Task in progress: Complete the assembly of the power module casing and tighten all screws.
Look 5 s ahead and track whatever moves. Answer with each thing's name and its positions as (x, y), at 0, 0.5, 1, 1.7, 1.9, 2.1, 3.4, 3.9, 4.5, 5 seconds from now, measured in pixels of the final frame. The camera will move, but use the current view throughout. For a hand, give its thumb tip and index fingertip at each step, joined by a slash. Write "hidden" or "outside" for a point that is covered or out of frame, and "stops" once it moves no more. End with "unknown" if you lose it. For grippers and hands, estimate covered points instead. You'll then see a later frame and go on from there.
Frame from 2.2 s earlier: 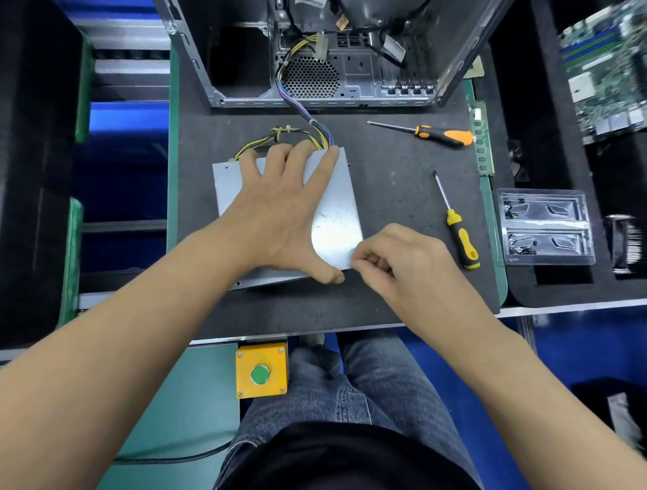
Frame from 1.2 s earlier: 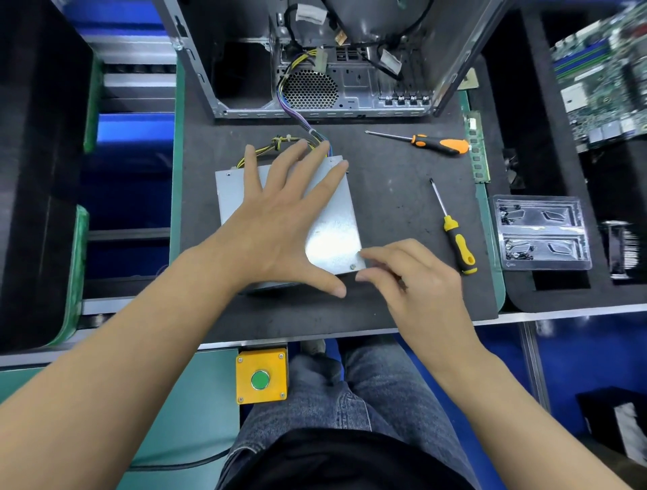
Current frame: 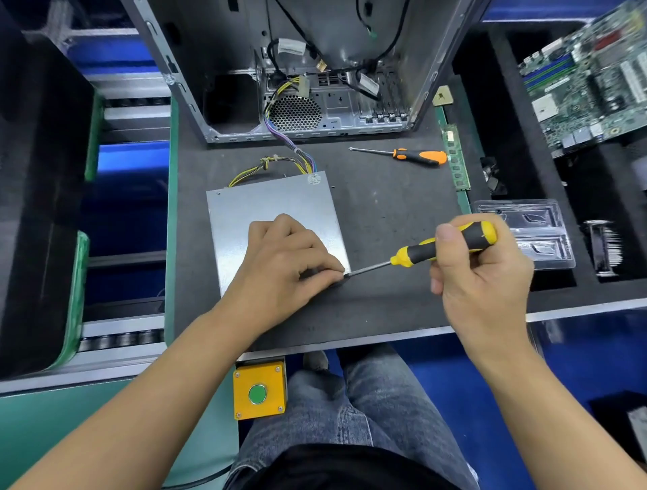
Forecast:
yellow and black screwdriver: (420, 254) (419, 253) (405, 248) (362, 262) (360, 251) (365, 257) (352, 229) (355, 254) (365, 225) (352, 237)
left hand: (342, 270)/(339, 272) (340, 271)/(340, 270) (343, 270)/(340, 271) (338, 283)/(335, 268) (340, 282)/(337, 267) (338, 282)/(337, 269) (349, 237)/(366, 231) (382, 261)/(370, 244) (358, 239)/(364, 200) (343, 246)/(334, 174)
right hand: (446, 221)/(446, 239) (451, 220)/(447, 235) (408, 227)/(420, 238) (336, 238)/(374, 224) (350, 242)/(361, 221) (337, 238)/(388, 223) (362, 228)/(340, 202) (347, 221)/(363, 214) (346, 241)/(354, 197) (349, 232)/(342, 216)

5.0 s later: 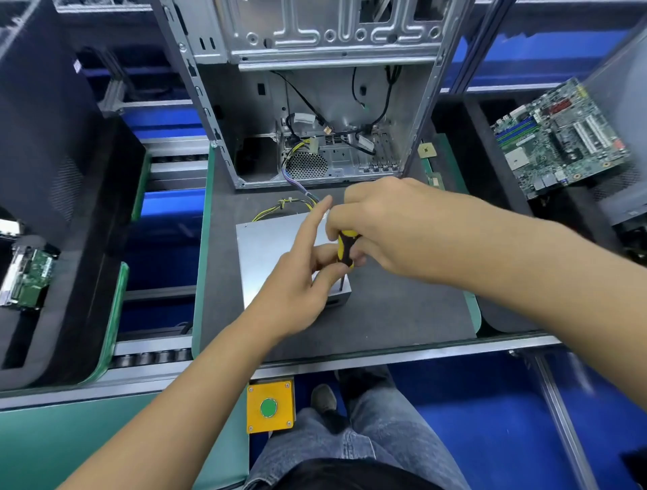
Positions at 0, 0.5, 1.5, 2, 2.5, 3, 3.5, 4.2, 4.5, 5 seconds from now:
silver power supply unit: (293, 261) (293, 261) (293, 264) (287, 276) (283, 263) (286, 264) (301, 252) stops
yellow and black screwdriver: (346, 252) (348, 265) (354, 266) (408, 229) (359, 206) (330, 206) (392, 219) (374, 228) (363, 236) (362, 238)
left hand: (342, 263)/(334, 209) (358, 277)/(340, 202) (309, 307)/(293, 224) (335, 288)/(263, 247) (303, 322)/(255, 235) (301, 315)/(294, 231) (352, 280)/(322, 213) (362, 290)/(354, 246) stops
right hand: (343, 247)/(338, 236) (330, 235)/(350, 226) (338, 255)/(350, 248) (398, 232)/(382, 251) (337, 234)/(349, 231) (338, 215)/(345, 215) (385, 245)/(392, 241) (363, 259)/(381, 254) (366, 256)/(383, 253) (363, 261)/(380, 253)

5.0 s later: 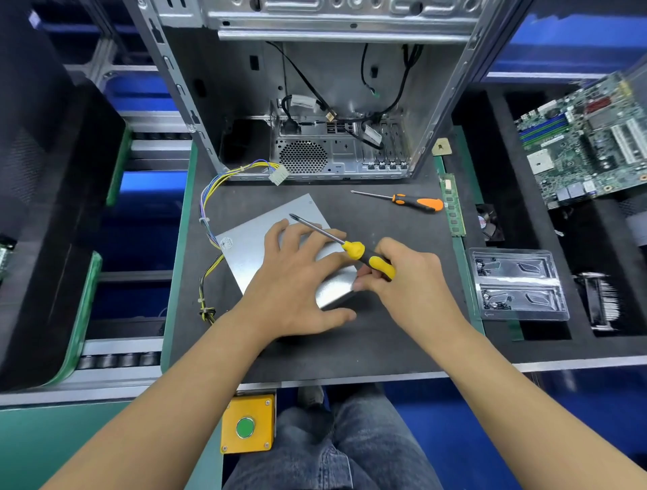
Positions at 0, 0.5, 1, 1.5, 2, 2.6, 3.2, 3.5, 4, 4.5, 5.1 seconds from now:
yellow and black screwdriver: (360, 254) (359, 249) (440, 229) (439, 280) (433, 306) (433, 307) (432, 303) (435, 283) (409, 243) (395, 242) (378, 253)
left hand: (355, 311)/(350, 260) (353, 311)/(352, 259) (355, 276)/(357, 266) (359, 271)/(356, 279) (361, 271)/(357, 277) (359, 272)/(356, 277) (360, 271)/(357, 276) (361, 272)/(357, 277) (352, 276)/(356, 275) (353, 276)/(357, 275) (390, 279)/(382, 259)
right hand: (360, 280)/(380, 275) (358, 285)/(382, 276) (442, 244)/(431, 260) (441, 283)/(444, 277) (442, 305)/(441, 308) (437, 303)/(435, 309) (432, 302)/(441, 301) (425, 280)/(453, 283) (392, 246)/(415, 221) (368, 241)/(406, 223) (352, 220)/(394, 209)

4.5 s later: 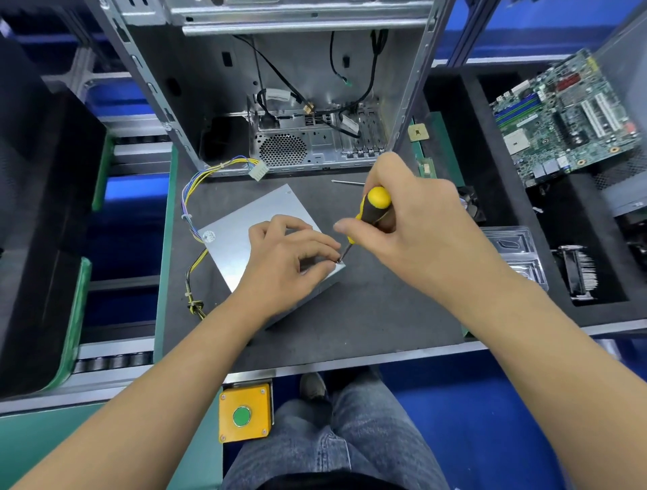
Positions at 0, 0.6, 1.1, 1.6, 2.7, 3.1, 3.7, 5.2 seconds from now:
silver power supply unit: (271, 253) (271, 253) (271, 253) (271, 253) (271, 253) (271, 253) (272, 266) (294, 226)
yellow and black screwdriver: (364, 219) (349, 231) (335, 202) (354, 225) (344, 210) (349, 206) (345, 173) (374, 197)
left hand: (334, 261)/(337, 259) (367, 258)/(357, 240) (360, 226)/(344, 216) (352, 215)/(356, 200) (346, 230)/(330, 171) (332, 219)/(334, 178) (244, 230)/(227, 237) (319, 275)/(257, 219)
right hand: (339, 221)/(373, 201) (321, 201)/(360, 188) (307, 209)/(331, 184) (342, 210)/(335, 195) (326, 198)/(329, 192) (318, 185)/(362, 177) (323, 202)/(343, 199) (366, 214)/(372, 213)

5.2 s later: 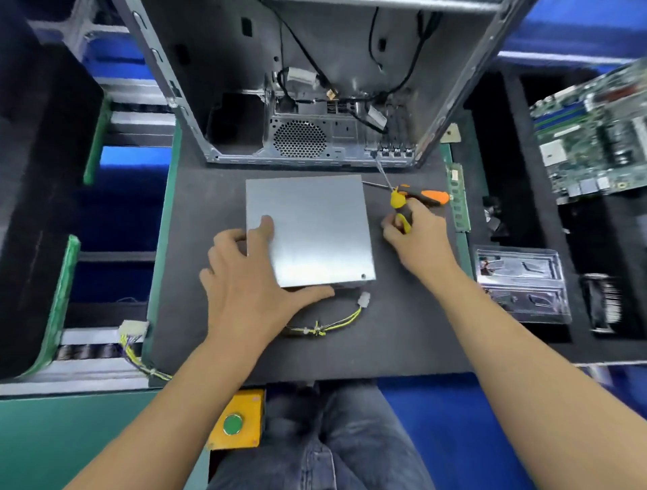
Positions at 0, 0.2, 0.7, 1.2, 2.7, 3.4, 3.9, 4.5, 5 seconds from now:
yellow and black screwdriver: (398, 204) (419, 203) (435, 221) (448, 223) (479, 249) (456, 265) (448, 253) (407, 256) (401, 267)
small screw: hidden hidden (372, 248) hidden hidden (363, 273) (362, 273) hidden hidden
left hand: (333, 291)/(268, 219) (341, 300)/(294, 214) (360, 246)/(372, 244) (354, 271)/(355, 273) (356, 275)/(362, 273) (355, 277)/(358, 278) (353, 279)/(356, 278) (353, 281)/(356, 276) (359, 282)/(360, 276)
right hand: (386, 221)/(395, 222) (394, 218)/(409, 226) (378, 255)/(412, 256) (401, 246)/(427, 259) (485, 265)/(487, 243) (467, 245)/(459, 267) (425, 244)/(449, 230) (400, 223)/(415, 221) (403, 229)/(412, 226)

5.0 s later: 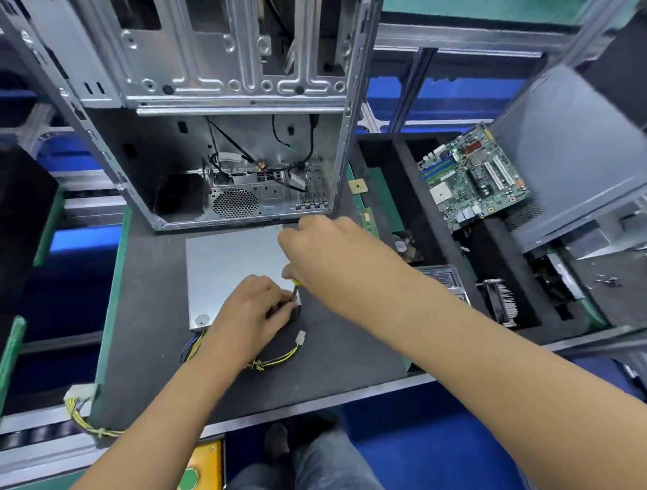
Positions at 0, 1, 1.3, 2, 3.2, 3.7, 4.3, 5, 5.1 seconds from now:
yellow and black screwdriver: (296, 283) (296, 277) (306, 287) (292, 285) (297, 267) (283, 254) (301, 268) (351, 238) (380, 230)
left hand: (288, 310)/(288, 305) (289, 311)/(282, 301) (293, 304)/(289, 303) (292, 302)/(289, 303) (316, 278)/(299, 255) (287, 264)/(285, 235) (312, 280)/(303, 240) (278, 251)/(288, 242) (301, 256)/(303, 257)
right hand: (294, 255)/(298, 251) (279, 239)/(312, 250) (283, 276)/(322, 265) (279, 269)/(306, 255) (270, 244)/(321, 237) (268, 256)/(270, 227) (289, 241)/(311, 232) (345, 207)/(373, 231) (391, 225)/(397, 239)

